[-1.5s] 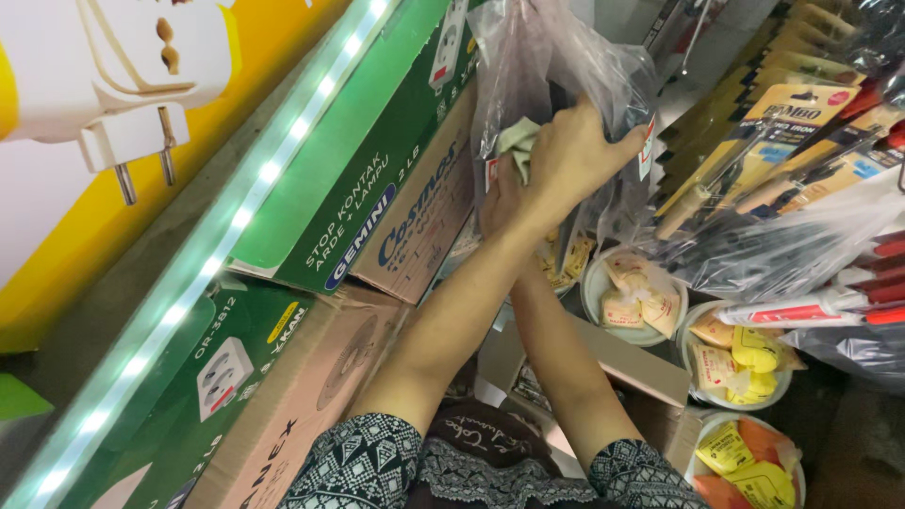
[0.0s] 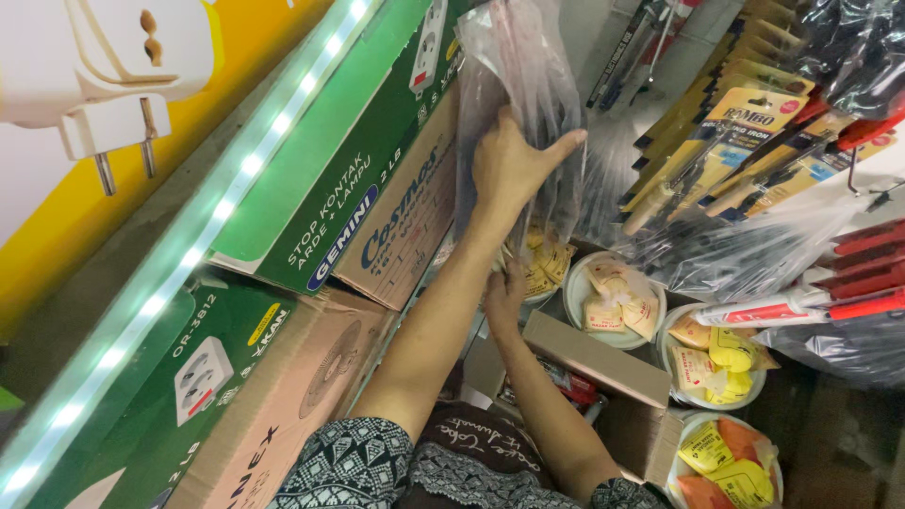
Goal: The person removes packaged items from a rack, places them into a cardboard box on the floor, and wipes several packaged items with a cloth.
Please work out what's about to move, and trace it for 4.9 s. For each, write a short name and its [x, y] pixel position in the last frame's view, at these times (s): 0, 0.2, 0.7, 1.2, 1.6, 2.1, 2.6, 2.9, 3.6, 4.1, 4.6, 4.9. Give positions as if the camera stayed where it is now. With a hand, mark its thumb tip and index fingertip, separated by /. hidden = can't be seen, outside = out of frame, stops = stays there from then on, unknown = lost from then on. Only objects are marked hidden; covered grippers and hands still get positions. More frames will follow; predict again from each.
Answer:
pale green cloth: hidden hidden [495, 179] [483, 119] [491, 167] [471, 113] [477, 130] [481, 138] [482, 188] [482, 223] [506, 25] [525, 113]
clear plastic bag of dark packaged tools: [523, 113] [524, 111] [551, 109] [547, 108] [544, 111] [546, 98] [534, 108] [529, 106] [532, 105] [523, 103] [496, 102] [502, 93]
left hand: [578, 138]/[513, 119] [578, 119]/[541, 122] [588, 107]/[572, 120] [590, 95]/[574, 118] [594, 101]/[576, 117] [590, 90]/[565, 120] [575, 108]/[555, 124] [567, 106]/[540, 132] [566, 111]/[550, 110] [548, 112]/[535, 106] [465, 71]/[483, 62] [469, 69]/[489, 86]
right hand: [498, 273]/[496, 249] [479, 268]/[478, 250] [472, 221]/[481, 196] [464, 168]/[460, 126] [463, 214]/[472, 180] [453, 179]/[450, 138] [478, 216]/[482, 188] [463, 193]/[472, 163] [479, 216]/[475, 180] [487, 235]/[483, 204] [492, 93]/[476, 45] [513, 152]/[504, 110]

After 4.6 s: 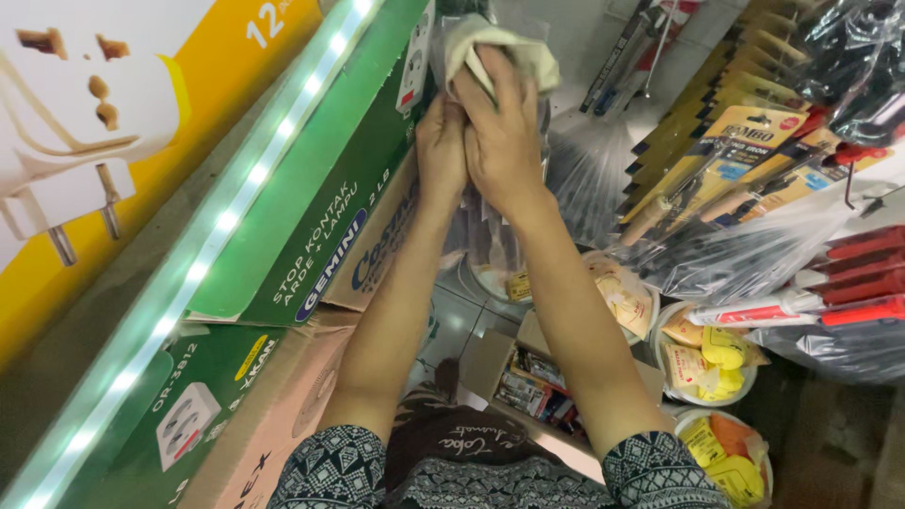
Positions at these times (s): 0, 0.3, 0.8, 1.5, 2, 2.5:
pale green cloth: [499, 57] [518, 143] [511, 146] [531, 184] [577, 114] [658, 328]
clear plastic bag of dark packaged tools: [488, 127] [494, 116] [495, 115] [496, 128] [510, 151] [553, 211]
left hand: [456, 98]/[475, 87] [461, 94]/[481, 109] [459, 92]/[479, 109] [491, 175]/[466, 140] [530, 243]/[531, 205] [617, 339]/[609, 304]
right hand: [484, 124]/[468, 76] [505, 181]/[497, 140] [497, 182]/[494, 141] [512, 222]/[515, 191] [566, 168]/[571, 131] [687, 336]/[679, 298]

